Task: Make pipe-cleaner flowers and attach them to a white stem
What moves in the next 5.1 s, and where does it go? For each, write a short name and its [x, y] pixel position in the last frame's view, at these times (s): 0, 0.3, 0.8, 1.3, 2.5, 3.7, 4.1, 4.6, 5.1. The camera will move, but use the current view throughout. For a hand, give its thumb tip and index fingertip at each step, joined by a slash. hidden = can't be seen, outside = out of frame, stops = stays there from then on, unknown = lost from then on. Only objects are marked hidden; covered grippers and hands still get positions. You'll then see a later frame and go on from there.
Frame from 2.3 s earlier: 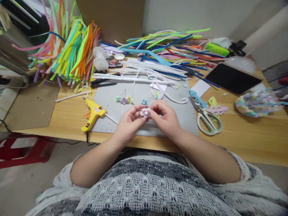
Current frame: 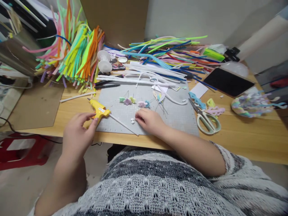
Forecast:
yellow hot glue gun: [99, 111] [99, 111] [91, 108] [101, 127] [123, 132] [99, 109] [102, 111] stops
purple pipe-cleaner flower: [127, 102] [127, 102] [127, 102] [127, 102] [127, 102] [127, 102] [127, 102] [125, 95] [149, 107]
small white ball: hidden hidden [140, 116] [148, 112] hidden [149, 114] [149, 114] [150, 113] [153, 112]
left hand: [98, 119]/[98, 115] [102, 120]/[98, 114] [95, 118]/[82, 108] [105, 133]/[111, 129] [123, 142]/[125, 136] [99, 116]/[96, 112] [127, 101]/[128, 98] [127, 93]/[124, 94] [150, 111]/[150, 103]
right hand: [137, 119]/[136, 120] [139, 118]/[137, 119] [140, 118]/[142, 118] [148, 114]/[149, 114] unknown

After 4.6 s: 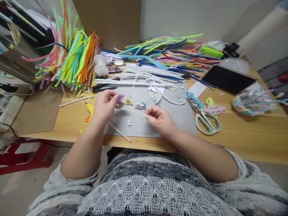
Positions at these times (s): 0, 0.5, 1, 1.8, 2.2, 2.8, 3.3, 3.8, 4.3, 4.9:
purple pipe-cleaner flower: [121, 98] [144, 109] [150, 109] [152, 110] [146, 111] [145, 116] [144, 119] [130, 106] [135, 109] [139, 108]
small white ball: [144, 115] [147, 114] [153, 110] [154, 110] [146, 112] [146, 115] [144, 117] hidden hidden hidden
left hand: [122, 96]/[119, 97] [144, 113]/[144, 105] [151, 129]/[152, 105] [153, 131]/[155, 107] [145, 117]/[146, 107] [147, 118]/[147, 113] [146, 119]/[147, 118] [132, 109]/[133, 107] [135, 109]/[137, 108] [122, 98]/[123, 96]
right hand: [144, 117]/[146, 117] [150, 116]/[152, 118] [157, 112]/[157, 115] [155, 113]/[155, 115] [154, 114]/[154, 113] [154, 115]/[153, 118] [154, 115]/[153, 118] [154, 115]/[153, 118] [154, 114]/[153, 117] [152, 113]/[152, 116]

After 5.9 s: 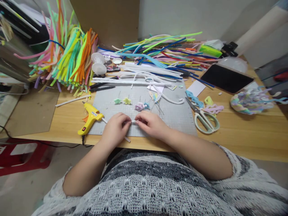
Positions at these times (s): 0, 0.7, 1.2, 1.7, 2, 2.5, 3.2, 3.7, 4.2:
small white ball: [133, 122] [136, 120] [139, 118] [141, 119] [143, 118] [141, 122] [141, 124] [144, 120] [149, 110]
left hand: [130, 122]/[131, 123] [142, 125]/[142, 126] [138, 117]/[137, 117] [141, 118]/[140, 118] [142, 119]/[140, 116] [142, 124]/[139, 120] [141, 127]/[139, 126] [128, 122]/[127, 119] [93, 122]/[79, 111]
right hand: [137, 123]/[135, 123] [146, 113]/[142, 112] [141, 120]/[139, 117] [141, 120]/[143, 120] [145, 120]/[146, 122] [146, 124]/[144, 125] [144, 126]/[143, 127] [147, 122]/[148, 123] [148, 109]/[148, 111]

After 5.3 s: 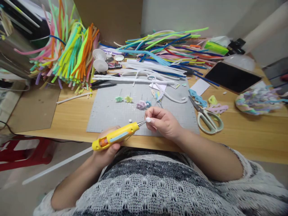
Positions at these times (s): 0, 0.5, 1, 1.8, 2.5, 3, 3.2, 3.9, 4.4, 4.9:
yellow hot glue gun: [115, 137] [116, 137] [116, 137] [93, 114] stops
yellow pipe-cleaner flower: [128, 100] [128, 100] [128, 100] [128, 100] [130, 100] [140, 112] [146, 111] [150, 110] [151, 110] [145, 113]
small white ball: [148, 120] [148, 121] [148, 121] [155, 111] [150, 108] [148, 117] [149, 116] [151, 112] [148, 112] [145, 113]
left hand: [119, 147]/[122, 145] [118, 144]/[120, 144] [120, 145]/[121, 143] [100, 121]/[96, 118] [129, 98]/[131, 98] [140, 114]/[141, 107] [144, 121]/[146, 106] [141, 122]/[151, 107] [142, 123]/[151, 110] [145, 120]/[144, 110]
right hand: [146, 120]/[149, 120] [146, 121]/[149, 121] [146, 121]/[149, 121] [153, 111]/[155, 114] [148, 108]/[151, 109] [150, 119]/[151, 121] [151, 118]/[151, 121] [154, 113]/[152, 115] [154, 113]/[153, 114] [152, 115]/[151, 113]

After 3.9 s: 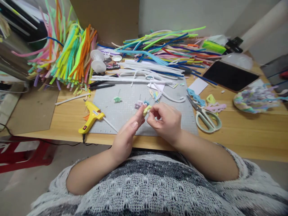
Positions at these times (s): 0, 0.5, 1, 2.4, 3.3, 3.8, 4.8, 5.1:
yellow hot glue gun: [92, 115] [92, 115] [92, 115] [92, 115] [92, 115] [88, 115] [96, 130] [109, 130]
yellow pipe-cleaner flower: [147, 110] [148, 110] [142, 113] [125, 99] [130, 105] stops
small white ball: [149, 112] [146, 112] [142, 113] hidden hidden hidden hidden hidden
small white ball: [128, 121] [128, 121] [128, 121] [128, 121] [129, 121] [129, 121] [143, 112] [144, 114]
left hand: [138, 122]/[148, 107] [139, 124]/[148, 110] [142, 120]/[142, 110] [128, 102]/[124, 97] [90, 118]/[89, 115] [97, 122]/[91, 112] [101, 133]/[113, 132] [108, 135]/[120, 135]
right hand: [152, 113]/[150, 115] [152, 113]/[151, 114] [150, 115]/[148, 114] [149, 115]/[147, 116] [129, 121]/[128, 123] [131, 121]/[130, 122] [141, 113]/[144, 114] [142, 114]/[144, 116]

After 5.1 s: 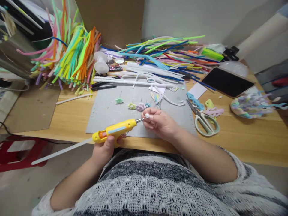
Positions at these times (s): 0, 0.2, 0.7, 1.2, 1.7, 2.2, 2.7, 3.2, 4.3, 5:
yellow hot glue gun: [114, 131] [117, 130] [116, 130] [116, 131] [113, 132] [70, 111] [71, 115] stops
mint green pipe-cleaner flower: [119, 101] [119, 101] [119, 101] [119, 101] [119, 101] [119, 101] [119, 101] [141, 114] [148, 118] [141, 119]
small white ball: [147, 116] [147, 117] [148, 118] [147, 118] [148, 116] [152, 107] [148, 110] [150, 119] hidden [141, 119]
left hand: [111, 136]/[121, 136] [115, 135]/[121, 134] [114, 134]/[117, 136] [109, 138]/[119, 137] [111, 138]/[119, 138] [78, 119]/[73, 117] [120, 102]/[123, 98] [128, 118]/[141, 110] [133, 133]/[147, 113] [140, 126]/[142, 113]
right hand: [145, 116]/[146, 118] [146, 117]/[147, 119] [146, 119]/[148, 120] [144, 118]/[147, 120] [147, 117]/[148, 118] [150, 108]/[154, 111] [147, 111]/[149, 113] [149, 121]/[152, 123] [151, 121]/[150, 121] [146, 120]/[145, 119]

